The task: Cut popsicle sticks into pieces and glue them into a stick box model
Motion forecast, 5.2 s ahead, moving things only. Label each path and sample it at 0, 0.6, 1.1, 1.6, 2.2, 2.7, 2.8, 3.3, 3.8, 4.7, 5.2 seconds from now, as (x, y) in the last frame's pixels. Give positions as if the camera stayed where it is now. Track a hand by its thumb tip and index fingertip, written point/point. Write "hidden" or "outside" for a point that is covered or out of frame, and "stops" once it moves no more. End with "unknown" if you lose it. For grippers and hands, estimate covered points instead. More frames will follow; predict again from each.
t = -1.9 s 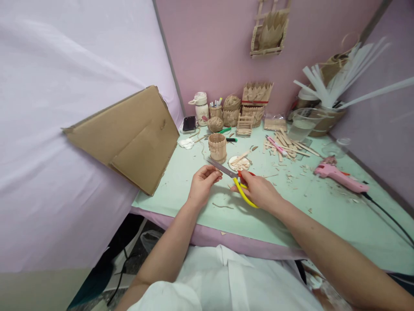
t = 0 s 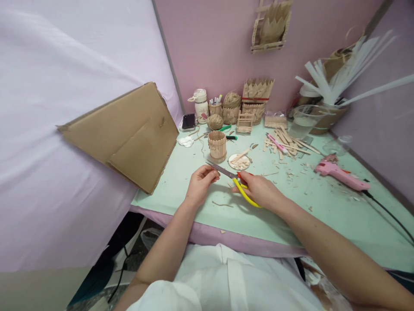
scissors with yellow and red handles: (235, 178) (235, 177) (235, 179) (240, 171) (252, 164) (257, 162) (259, 161) (247, 168) (256, 174) stops
short cut piece of popsicle stick: (215, 171) (214, 170) (214, 171) (215, 168) (227, 176) (238, 180) (239, 179) (231, 169) (241, 159) stops
left hand: (218, 171)/(217, 171) (217, 172)/(217, 172) (216, 174)/(217, 174) (218, 171)/(217, 167) (229, 180)/(228, 177) (239, 182)/(238, 181) (241, 183)/(239, 183) (233, 169)/(231, 170) (243, 161)/(240, 161) stops
right hand: (233, 186)/(242, 185) (233, 187)/(242, 183) (233, 188)/(243, 186) (238, 179)/(246, 181) (236, 177)/(245, 177) (239, 177)/(249, 174) (240, 175)/(248, 173) (238, 176)/(247, 177) (247, 184)/(260, 187) (249, 172)/(263, 188) (244, 173)/(260, 189)

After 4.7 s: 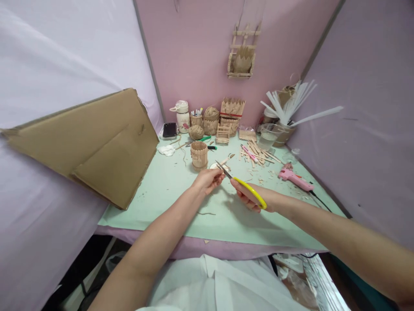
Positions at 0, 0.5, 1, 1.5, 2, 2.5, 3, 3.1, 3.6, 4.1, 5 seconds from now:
scissors with yellow and red handles: (235, 180) (233, 181) (248, 158) (222, 173) (218, 180) stops
short cut piece of popsicle stick: (221, 170) (220, 171) (213, 170) (204, 170) (204, 171) (203, 172) (203, 172) (203, 172) (203, 176) (200, 175) (201, 173)
left hand: (225, 171)/(224, 172) (224, 173)/(222, 171) (215, 171)/(213, 170) (206, 172)/(204, 171) (205, 172)/(204, 171) (206, 172)/(205, 171) (207, 173)/(206, 172) (206, 174)/(206, 173) (206, 179)/(208, 175) (201, 179)/(201, 177) (204, 175)/(203, 173)
right hand: (229, 180)/(241, 195) (224, 181)/(239, 196) (248, 151)/(246, 169) (214, 178)/(221, 181) (215, 190)/(220, 184) (214, 191)/(221, 184) (216, 190)/(223, 188) (216, 190)/(223, 189) (216, 193)/(223, 188) (220, 192)/(225, 190) (216, 191)/(222, 186)

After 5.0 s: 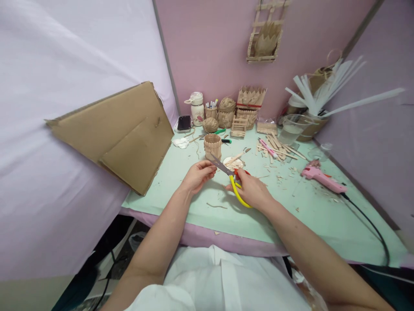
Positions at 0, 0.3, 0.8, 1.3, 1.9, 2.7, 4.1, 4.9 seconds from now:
scissors with yellow and red handles: (232, 176) (253, 168) (247, 167) (233, 174) (231, 176) (230, 181) stops
short cut piece of popsicle stick: (214, 165) (227, 179) (233, 179) (218, 166) (217, 166) (211, 172) stops
left hand: (217, 167)/(216, 166) (226, 180)/(228, 179) (235, 182)/(233, 182) (220, 165)/(220, 166) (219, 166)/(221, 166) (213, 176)/(217, 174) stops
right hand: (229, 184)/(235, 180) (231, 176)/(242, 176) (234, 175)/(241, 174) (229, 182)/(236, 178) (227, 183)/(235, 180) (227, 188)/(235, 187) stops

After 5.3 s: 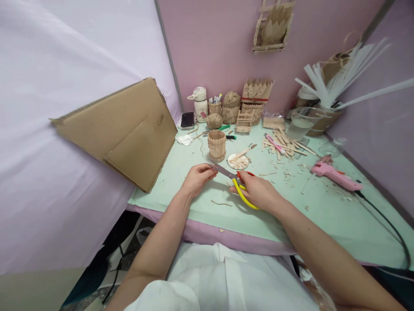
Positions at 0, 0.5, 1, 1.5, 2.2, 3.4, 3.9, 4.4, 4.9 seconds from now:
scissors with yellow and red handles: (235, 178) (235, 179) (242, 170) (243, 170) (236, 176) (236, 177) (235, 178) (243, 170) (259, 163)
short cut piece of popsicle stick: (214, 169) (214, 169) (216, 169) (221, 170) (214, 168) (212, 168) (214, 168) (219, 169) (239, 177)
left hand: (217, 171)/(218, 169) (217, 173)/(218, 170) (218, 170)/(218, 170) (223, 172)/(222, 170) (217, 170)/(218, 167) (216, 170)/(217, 168) (217, 172)/(218, 169) (220, 170)/(220, 169) (241, 180)/(237, 177)
right hand: (232, 186)/(240, 184) (232, 186)/(240, 183) (237, 178)/(246, 180) (235, 177)/(245, 178) (233, 182)/(241, 179) (233, 184)/(240, 180) (234, 185)/(241, 182) (236, 176)/(248, 179) (241, 176)/(251, 173)

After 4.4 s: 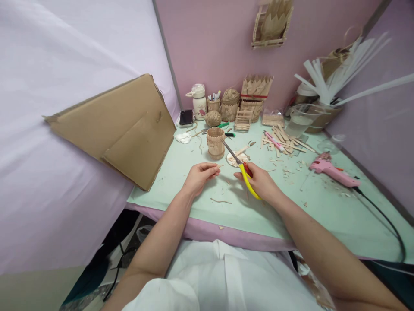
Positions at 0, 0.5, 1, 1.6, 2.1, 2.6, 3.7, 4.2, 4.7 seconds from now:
scissors with yellow and red handles: (242, 168) (259, 160) (260, 158) (257, 158) (256, 169) (256, 174) (255, 173) (277, 141) (276, 143)
short cut piece of popsicle stick: (219, 167) (238, 174) (241, 172) (239, 174) (233, 154) (239, 157) (240, 160) (232, 157) (237, 158)
left hand: (219, 168)/(219, 167) (241, 177)/(236, 175) (242, 174)/(241, 176) (241, 173)/(239, 176) (236, 153)/(234, 158) (244, 155)/(241, 161) (243, 159)/(242, 161) (236, 157)/(233, 159) (242, 159)/(239, 161)
right hand: (235, 174)/(248, 176) (241, 174)/(251, 171) (243, 167)/(251, 168) (240, 169)/(248, 169) (245, 179)/(256, 185) (247, 183)/(260, 190) (245, 176)/(261, 187) (273, 136)/(272, 155) (257, 149)/(263, 154)

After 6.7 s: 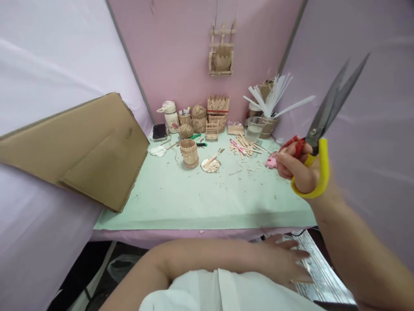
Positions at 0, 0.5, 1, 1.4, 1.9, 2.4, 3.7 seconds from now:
scissors with yellow and red handles: (314, 143) (274, 142) (252, 141) (241, 141) (241, 147) hidden (240, 145)

